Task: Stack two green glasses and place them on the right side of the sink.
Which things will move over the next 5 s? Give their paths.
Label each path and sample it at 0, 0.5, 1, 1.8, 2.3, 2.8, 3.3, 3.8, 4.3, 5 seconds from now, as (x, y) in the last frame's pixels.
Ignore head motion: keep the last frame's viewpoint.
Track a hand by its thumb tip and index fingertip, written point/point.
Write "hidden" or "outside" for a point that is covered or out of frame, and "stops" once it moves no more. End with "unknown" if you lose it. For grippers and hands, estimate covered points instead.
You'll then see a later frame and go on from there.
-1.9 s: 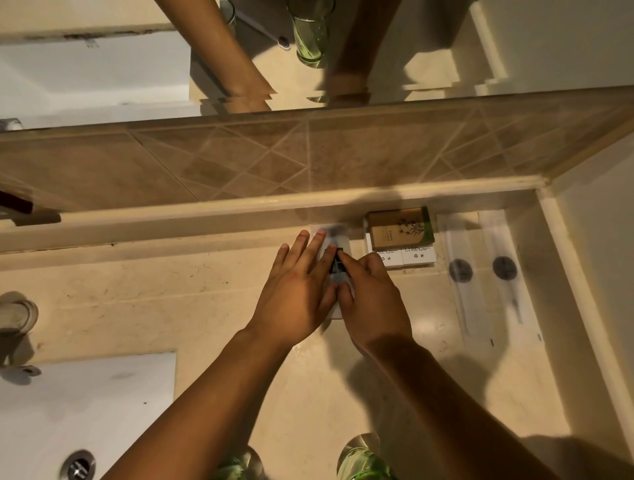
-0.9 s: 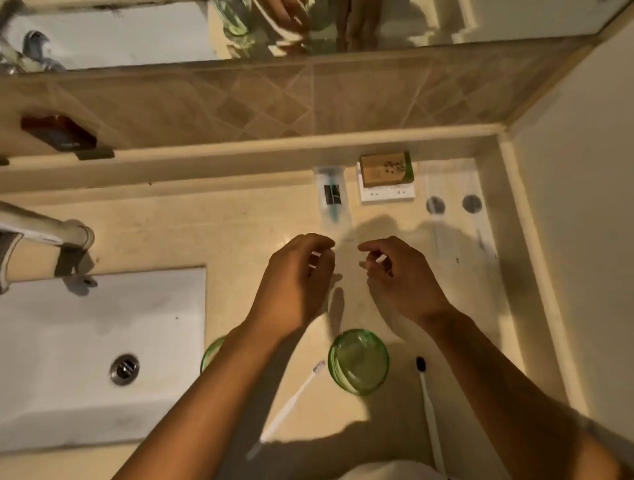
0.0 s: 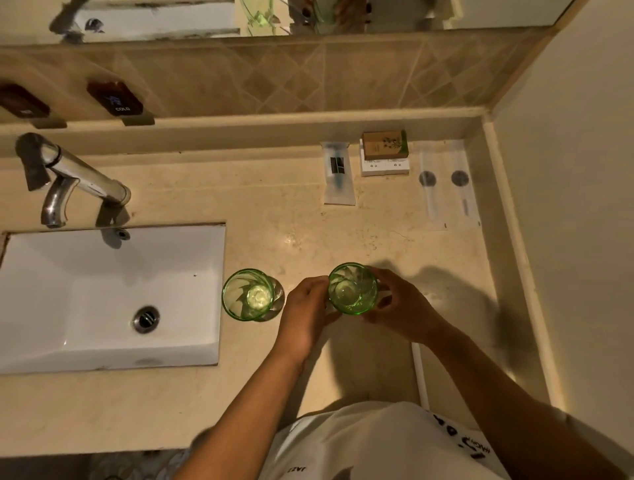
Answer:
green glass: (353, 289) (309, 181) (292, 153) (291, 146) stops
green glass: (250, 295) (250, 295) (250, 295) (250, 295) (250, 295) (248, 295) (238, 275) (218, 174) (224, 151) (230, 149)
left hand: (326, 285)/(336, 282) (278, 208)/(285, 178) (275, 163)/(271, 141) (279, 163)/(274, 142) (258, 180)/(253, 161) (220, 322)/(222, 298) (227, 303)/(217, 274) (209, 193)/(202, 180) (210, 169)/(205, 152) (218, 175)/(213, 158)
right hand: (358, 317)/(359, 269) (307, 208)/(324, 172) (283, 168)/(303, 140) (283, 160)/(304, 135) (302, 183)/(312, 147) (268, 317)/(263, 270) (252, 299)/(256, 261) (228, 195)/(235, 171) (232, 173)/(234, 154) (244, 182)/(251, 159)

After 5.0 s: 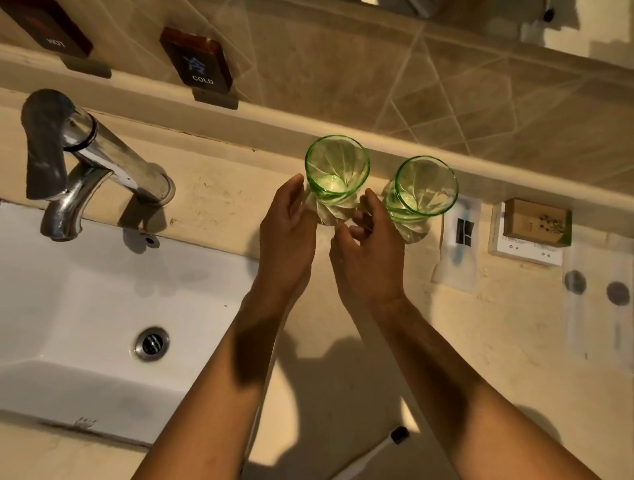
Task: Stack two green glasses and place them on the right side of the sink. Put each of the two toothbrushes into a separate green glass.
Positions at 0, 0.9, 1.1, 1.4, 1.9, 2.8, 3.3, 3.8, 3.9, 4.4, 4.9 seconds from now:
white toothbrush with black bristles: hidden outside outside (534, 443) (538, 179) (466, 177) (470, 170) stops
white toothbrush with black bristles: (365, 459) (365, 459) (365, 459) (365, 459) (365, 459) (365, 459) (365, 459) (351, 473) (350, 473) (431, 369) (401, 192)
left hand: (310, 209)/(306, 182) (334, 334)/(335, 302) (333, 332)/(333, 303) (345, 293)/(327, 264) (348, 289)/(330, 252) (347, 289)/(332, 253) (349, 290)/(331, 255) (348, 289)/(330, 254) (349, 289)/(331, 253) (348, 287)/(331, 250) (354, 285)/(334, 247)
right hand: (342, 227)/(359, 196) outside outside (500, 368)/(499, 383) (525, 159)/(514, 167) (469, 158)/(462, 176) (436, 306)/(431, 320) outside/(340, 469) outside/(349, 472) (433, 365)/(428, 363) (407, 197)/(413, 193)

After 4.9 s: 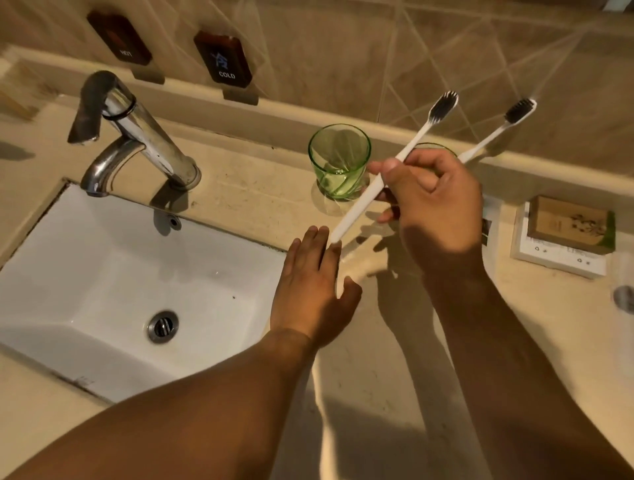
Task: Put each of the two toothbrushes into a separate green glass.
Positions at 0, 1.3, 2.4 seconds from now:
white toothbrush with black bristles: (393, 166) (364, 126) (374, 134)
right hand: (391, 161)/(400, 160) (366, 109)/(361, 136) (376, 113)/(379, 144)

